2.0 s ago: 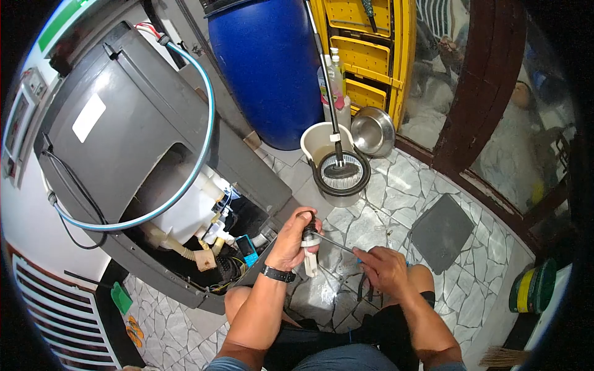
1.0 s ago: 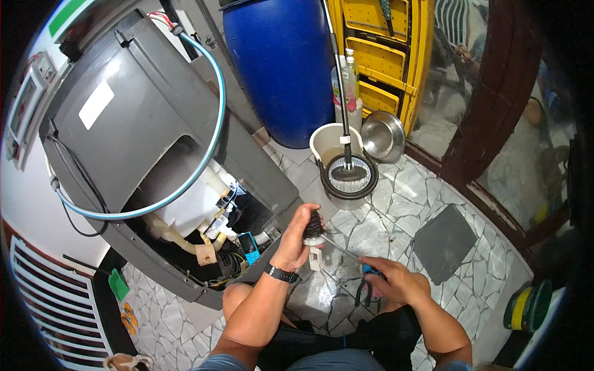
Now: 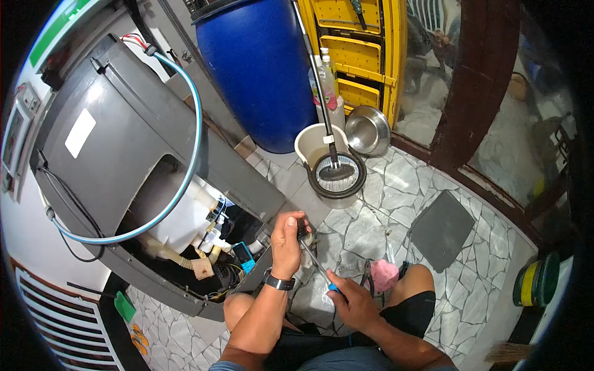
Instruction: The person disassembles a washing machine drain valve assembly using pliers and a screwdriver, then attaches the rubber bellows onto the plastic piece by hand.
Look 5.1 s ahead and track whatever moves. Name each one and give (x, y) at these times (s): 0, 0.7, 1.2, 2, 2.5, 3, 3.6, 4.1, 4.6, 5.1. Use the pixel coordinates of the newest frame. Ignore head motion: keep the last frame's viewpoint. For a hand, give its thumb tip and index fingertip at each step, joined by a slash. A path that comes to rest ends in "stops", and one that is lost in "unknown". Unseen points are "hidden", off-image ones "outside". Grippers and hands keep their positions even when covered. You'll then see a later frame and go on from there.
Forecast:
white plastic drain valve with black rubber bellows: (303, 238) (297, 246) (300, 249) (307, 249) (308, 253) (310, 249) (314, 252) (319, 256) (319, 256) (312, 244)
screwdriver with blue and black handle: (331, 285) (337, 282) (349, 272) (341, 284) (340, 293) (338, 293) (342, 291) (346, 301) (339, 295) (338, 291)
left hand: (293, 218)/(301, 215) (280, 216)/(297, 220) (289, 213)/(304, 221) (295, 216)/(304, 217) (307, 223)/(313, 228) (314, 228)/(318, 231) (303, 219)/(315, 228) (322, 223)/(324, 232) (328, 230)/(327, 239) (327, 241)/(318, 232)
right hand: (330, 294)/(330, 271) (337, 289)/(335, 269) (348, 282)/(344, 261) (342, 292)/(336, 276) (339, 300)/(333, 282) (337, 297)/(327, 285) (340, 298)/(335, 280) (345, 297)/(327, 284) (332, 306)/(324, 286) (333, 301)/(334, 284)

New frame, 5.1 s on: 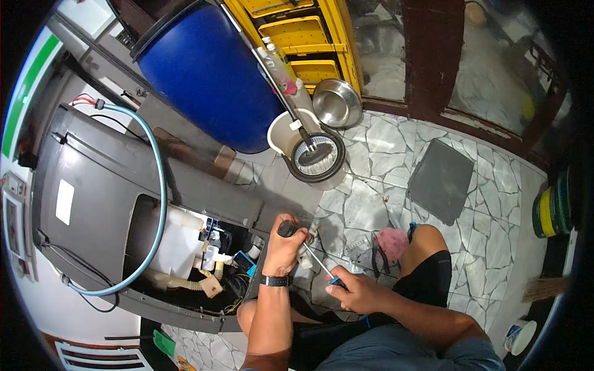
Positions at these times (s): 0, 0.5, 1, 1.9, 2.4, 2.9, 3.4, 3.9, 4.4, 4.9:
white plastic drain valve with black rubber bellows: (294, 238) (295, 240) (302, 241) (270, 235) (181, 317) (195, 326) (244, 294) (254, 262) (249, 246) (266, 258)
screwdriver with blue and black handle: (333, 279) (344, 262) (353, 258) (381, 251) (283, 234) (285, 234) (283, 234) (289, 227) (306, 246) (371, 272)
left hand: (308, 231)/(297, 225) (304, 231)/(291, 223) (312, 233)/(298, 220) (256, 219)/(261, 205) (184, 307)/(168, 308) (203, 318)/(174, 323) (239, 284)/(241, 280) (243, 253)/(259, 240) (235, 234)/(253, 228) (251, 249)/(266, 240)
right hand: (329, 291)/(328, 273) (351, 274)/(352, 265) (365, 269)/(361, 253) (365, 261)/(371, 252) (258, 238)/(276, 230) (263, 240)/(281, 225) (261, 242)/(278, 229) (274, 239)/(281, 225) (294, 249)/(298, 244) (367, 270)/(371, 262)

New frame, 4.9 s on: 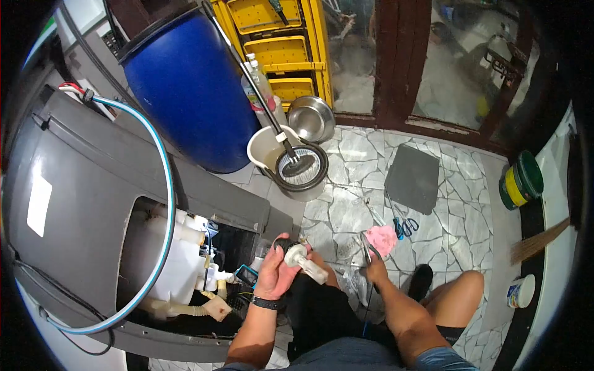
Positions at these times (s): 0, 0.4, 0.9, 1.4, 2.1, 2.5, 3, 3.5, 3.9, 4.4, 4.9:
white plastic drain valve with black rubber bellows: (294, 254) (308, 251) (316, 260) (328, 271) (338, 201) (354, 214) (369, 195) (387, 178) (382, 185) (385, 184) (373, 187)
screwdriver with blue and black handle: (370, 267) (380, 286) (383, 288) stops
left hand: (278, 247)/(290, 236) (296, 253)/(292, 239) (311, 265)/(309, 248) (327, 275)/(323, 261) (289, 238)/(295, 231) (249, 243)/(265, 233) (264, 239)/(275, 229) (389, 172)/(381, 171) (378, 177)/(374, 172) (378, 181)/(379, 175) (366, 177)/(364, 172)
right hand: (369, 264)/(369, 256) (373, 284)/(377, 278) (319, 278)/(316, 248) (324, 284)/(332, 262) (338, 217)/(340, 195) (355, 226)/(355, 207) (365, 208)/(371, 189) (387, 189)/(391, 169) (384, 202)/(383, 176) (386, 197)/(388, 178) (369, 201)/(377, 180)

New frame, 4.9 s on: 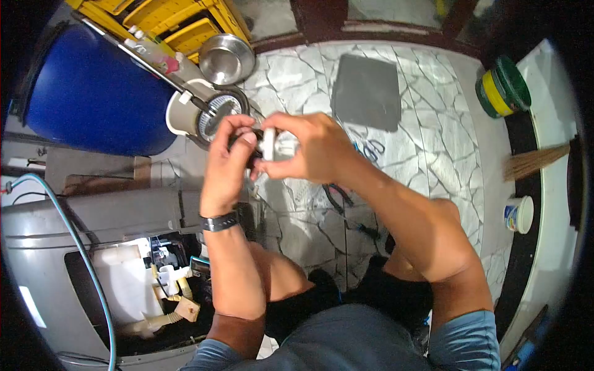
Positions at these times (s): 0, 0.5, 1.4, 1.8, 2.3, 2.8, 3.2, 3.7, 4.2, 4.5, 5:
white plastic drain valve with black rubber bellows: (268, 145) (267, 147) (264, 142) (282, 140) (288, 147) (295, 156) (302, 154) (289, 149) (296, 154) (293, 168) (270, 169)
left hand: (251, 134)/(251, 124) (256, 144)/(254, 124) (225, 123)/(253, 129) (255, 125)/(257, 132) (260, 127)/(271, 138) (276, 136)/(274, 142) (291, 137)/(292, 145) (254, 122)/(275, 132) (282, 130)/(282, 134) (281, 150)/(278, 149) (244, 151)/(250, 151)
right hand: (265, 169)/(270, 132) (270, 175)/(263, 130) (260, 169)/(258, 123) (272, 162)/(296, 134) (280, 174)/(294, 139) (286, 174)/(295, 143) (298, 173)/(301, 147) (282, 170)/(290, 146) (300, 159)/(303, 140) (290, 193)/(285, 170) (275, 182)/(273, 151)

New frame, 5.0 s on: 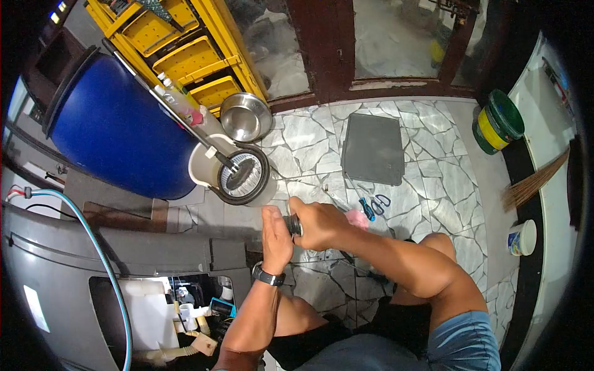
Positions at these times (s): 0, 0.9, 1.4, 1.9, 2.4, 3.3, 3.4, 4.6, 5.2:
white plastic drain valve with black rubber bellows: (296, 225) (301, 227) (298, 233) (296, 227) (298, 235) (296, 231) (295, 233) (297, 232) (309, 239)
left hand: (276, 211)/(279, 210) (293, 226)/(285, 218) (293, 222)/(288, 219) (270, 223)/(275, 214) (288, 223)/(290, 224) (271, 221)/(281, 216) (269, 222)/(283, 222) (277, 223)/(281, 220) (297, 222)/(297, 226)
right hand: (300, 237)/(298, 211) (297, 243)/(300, 214) (301, 241)/(301, 220) (292, 241)/(297, 214) (305, 237)/(302, 221) (296, 242)/(297, 220) (295, 244)/(295, 222) (292, 245)/(295, 222) (316, 239)/(310, 227)

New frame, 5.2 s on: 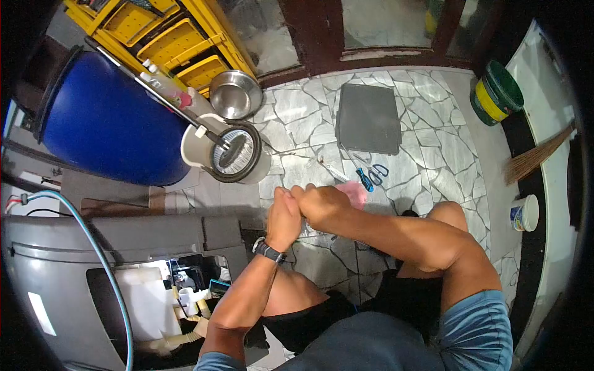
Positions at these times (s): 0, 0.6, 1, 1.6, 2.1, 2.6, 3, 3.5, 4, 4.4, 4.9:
white plastic drain valve with black rubber bellows: (303, 211) (297, 208) (293, 211) (288, 210) (291, 212) (282, 202) (236, 224) (227, 231) (225, 228) (224, 226) (210, 194)
left hand: (289, 192)/(289, 197) (268, 191)/(285, 195) (274, 196)/(284, 202) (268, 193)/(278, 199) (278, 196)/(289, 204) (241, 208)/(245, 210) (222, 255)/(205, 250) (223, 249)/(203, 245) (228, 248)/(204, 243) (219, 245)/(201, 243) (209, 195)/(216, 196)
right hand: (309, 210)/(303, 197) (292, 228)/(294, 196) (289, 230)/(293, 202) (289, 226)/(291, 200) (301, 214)/(295, 199) (276, 216)/(282, 193) (232, 244)/(235, 218) (218, 247)/(223, 224) (218, 250)/(219, 222) (223, 239)/(221, 222) (220, 207)/(217, 197)

